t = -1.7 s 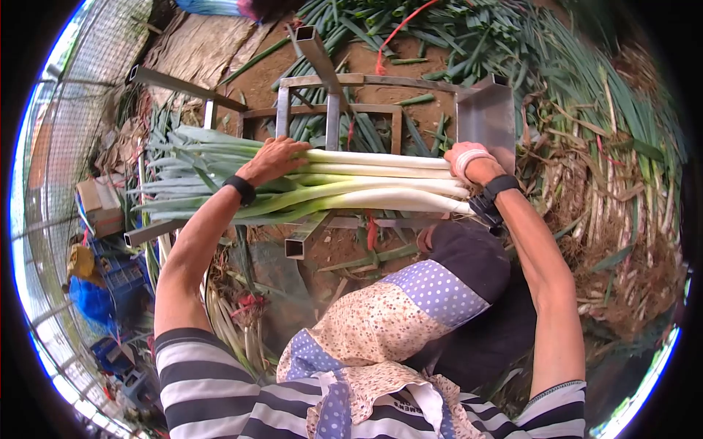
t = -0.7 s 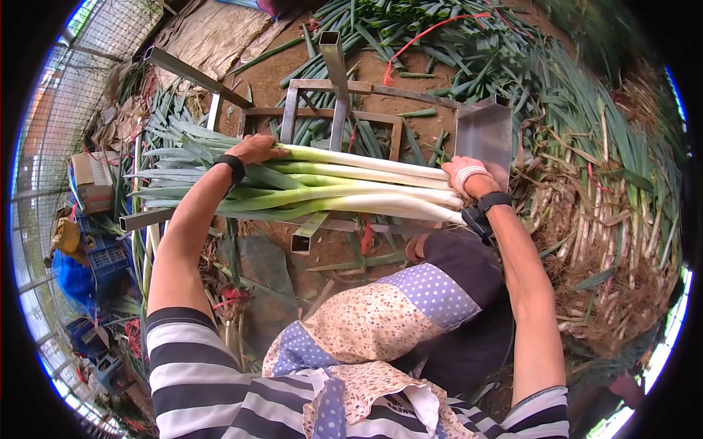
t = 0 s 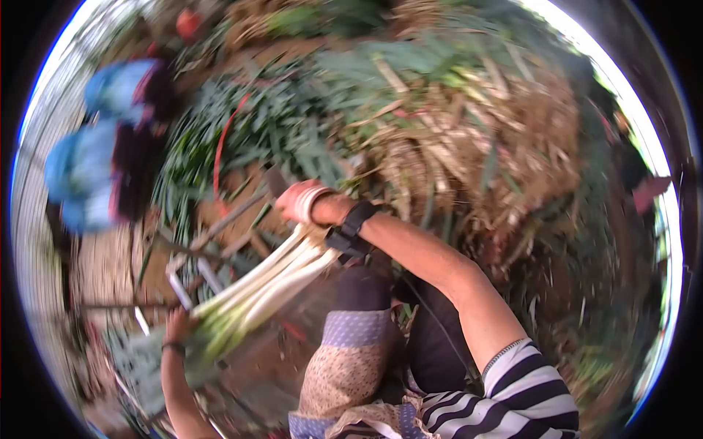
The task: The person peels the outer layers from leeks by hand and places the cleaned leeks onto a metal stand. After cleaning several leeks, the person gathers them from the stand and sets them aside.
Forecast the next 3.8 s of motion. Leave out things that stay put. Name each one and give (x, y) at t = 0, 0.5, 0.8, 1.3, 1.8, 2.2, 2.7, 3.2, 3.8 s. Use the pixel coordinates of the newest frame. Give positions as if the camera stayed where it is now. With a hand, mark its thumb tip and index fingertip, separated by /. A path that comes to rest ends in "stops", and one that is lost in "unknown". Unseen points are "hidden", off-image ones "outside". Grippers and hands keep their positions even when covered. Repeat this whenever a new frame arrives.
long slender leek: hidden (418, 73) (418, 73) (395, 57) (381, 54) (433, 91) (555, 230) (542, 215) (544, 236)
left hand: (198, 321)/(184, 309) (206, 257)/(203, 242) (539, 189)/(541, 178) (452, 172)/(463, 178) (421, 161)/(430, 164) (445, 165)/(453, 176) (522, 209)/(529, 217) (518, 238)/(514, 239) (511, 225)/(501, 221)
right hand: (291, 213)/(295, 210) (495, 218)/(498, 204) (470, 182)/(464, 169) (409, 86)/(414, 81) (396, 99)/(405, 98) (522, 195)/(520, 192) (558, 364)/(565, 353) (512, 313)/(514, 317) (531, 331)/(509, 332)

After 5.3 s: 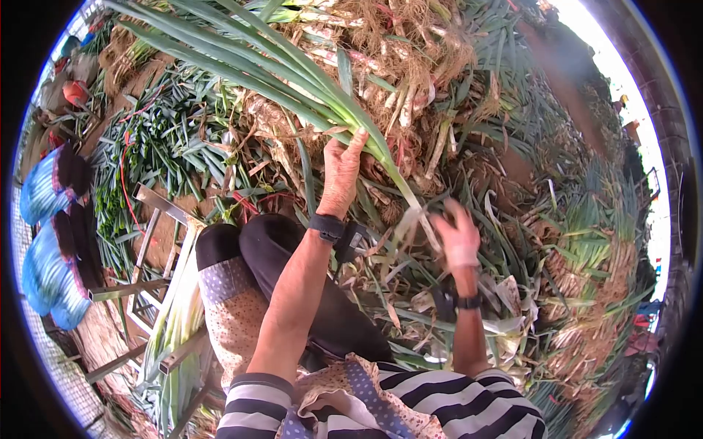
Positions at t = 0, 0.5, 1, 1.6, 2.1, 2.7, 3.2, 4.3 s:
long slender leek: (376, 148) (363, 135) (353, 123) (335, 119) (346, 131) (315, 125) (304, 119) (314, 110)
left hand: (363, 130)/(365, 132) (359, 124)/(362, 133) (356, 123)/(353, 122) (340, 112)/(343, 113) (348, 116)/(347, 116) (308, 105)/(310, 103) (281, 106)/(310, 111) (347, 119)/(353, 143)
right hand: (433, 217)/(448, 200) (408, 201)/(404, 201) (466, 279)/(474, 275) (505, 178)/(507, 176) (360, 165)/(364, 145) (426, 310)/(428, 306) (427, 229)/(433, 214) (391, 220)/(385, 219)

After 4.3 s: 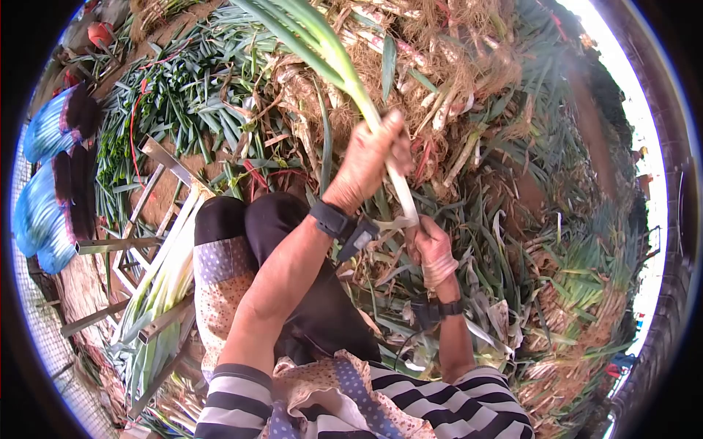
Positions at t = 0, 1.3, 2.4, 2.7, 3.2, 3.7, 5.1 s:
long slender leek: (358, 93) (350, 103) (338, 145) (335, 136) (341, 141) (327, 112) hidden
left hand: (397, 113)/(397, 139) (366, 90)/(376, 115) (314, 85)/(326, 109) (302, 80)/(315, 104) (312, 87)/(324, 105) (292, 71)/(311, 81) unknown
right hand: (412, 226)/(406, 223) (386, 181)/(416, 139) (429, 317)/(428, 313) (437, 274)/(442, 260) (409, 318)/(414, 305) (462, 317)/(487, 294) (357, 281)/(364, 258)

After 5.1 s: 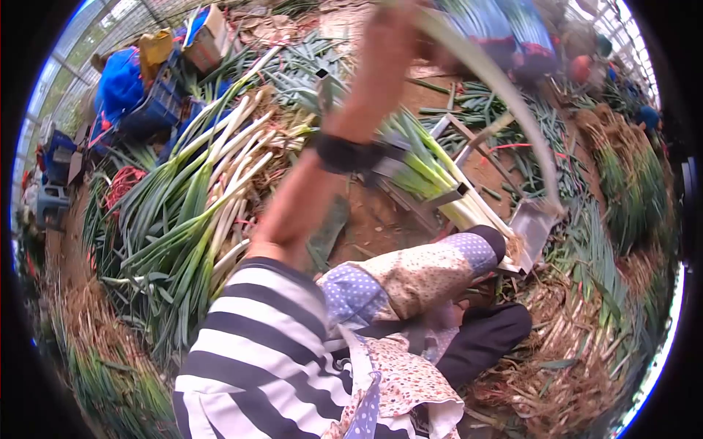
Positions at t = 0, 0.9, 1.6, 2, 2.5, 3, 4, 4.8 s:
long slender leek: (439, 31) (187, 224) hidden hidden hidden hidden hidden hidden
thick leek with broad leaves: hidden hidden hidden (621, 353) (617, 339) (605, 352) (574, 401) (572, 358)
left hand: (419, 22)/(437, 13) (177, 219)/(186, 221) (560, 212)/(551, 223) (570, 365)/(564, 369) (560, 353)/(550, 358) (558, 341)/(551, 336) (471, 399)/(474, 392) (582, 323)/(569, 346)
right hand: (435, 364)/(444, 365) (418, 367)/(426, 368) (455, 394)/(451, 397) (558, 384)/(564, 387) (579, 373)/(582, 373) (521, 371)/(522, 380) (479, 405)/(478, 413) (513, 381)/(531, 390)

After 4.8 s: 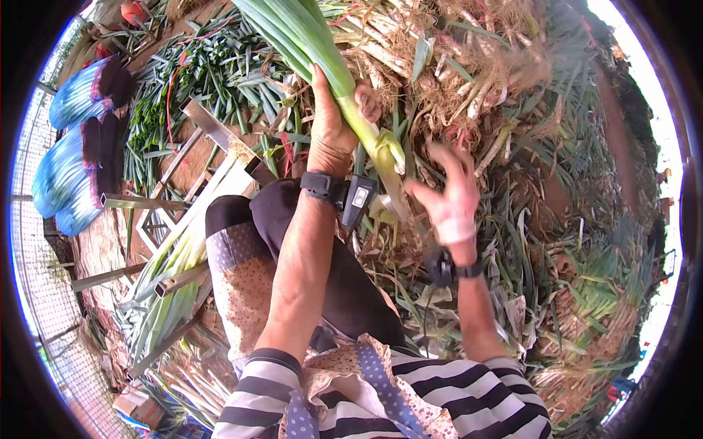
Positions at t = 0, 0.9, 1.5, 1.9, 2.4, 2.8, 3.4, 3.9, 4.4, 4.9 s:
thick leek with broad leaves: (349, 108) (309, 112) (310, 94) (302, 100) (313, 104) (322, 124) (302, 115) (304, 114) (324, 120) (336, 119)
left hand: (308, 67)/(355, 84) (270, 60)/(307, 68) (267, 71)/(284, 72) (255, 75)/(269, 79) (266, 70)/(279, 74) (306, 67)/(306, 74) (298, 63)/(312, 75) (309, 61)/(320, 74) (318, 61)/(332, 71) (315, 59)/(336, 63)
right hand: (406, 186)/(433, 149) (472, 375)/(473, 373) (407, 192)/(434, 172) (457, 243)/(460, 236) (517, 298)/(534, 285) (456, 210)/(481, 180) (409, 207)/(433, 152) (409, 206)/(414, 167) (408, 198)/(412, 152) (432, 220)/(446, 168)

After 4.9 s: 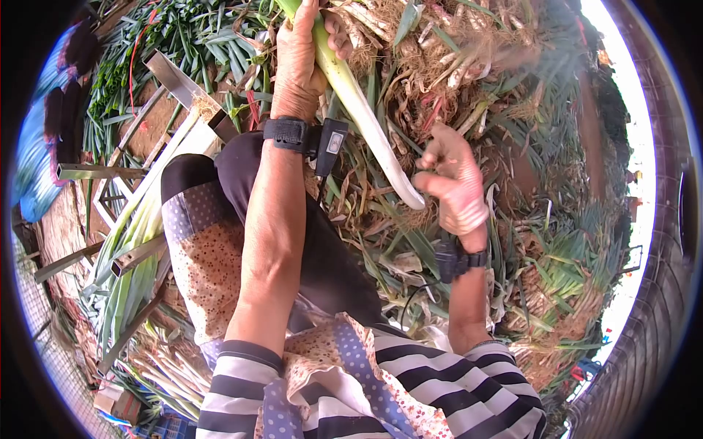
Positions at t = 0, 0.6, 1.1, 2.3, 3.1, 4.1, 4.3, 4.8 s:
thick leek with broad leaves: (327, 57) (331, 63) (339, 72) (319, 65) (380, 52) (342, 42) (339, 38) (346, 51)
left hand: outside/(329, 5) outside/(334, 10) outside/(335, 14) (249, 16)/outside (369, 39)/(369, 28) (410, 158)/(412, 143) (418, 95)/(415, 99) (342, 14)/(346, 17)
right hand: (417, 183)/(437, 128) (390, 183)/(398, 146) (424, 236)/(429, 204) (442, 216)/(449, 209) (403, 175)/(423, 167) (383, 195)/(393, 176) (385, 183)/(401, 169) (389, 150)/(438, 116)

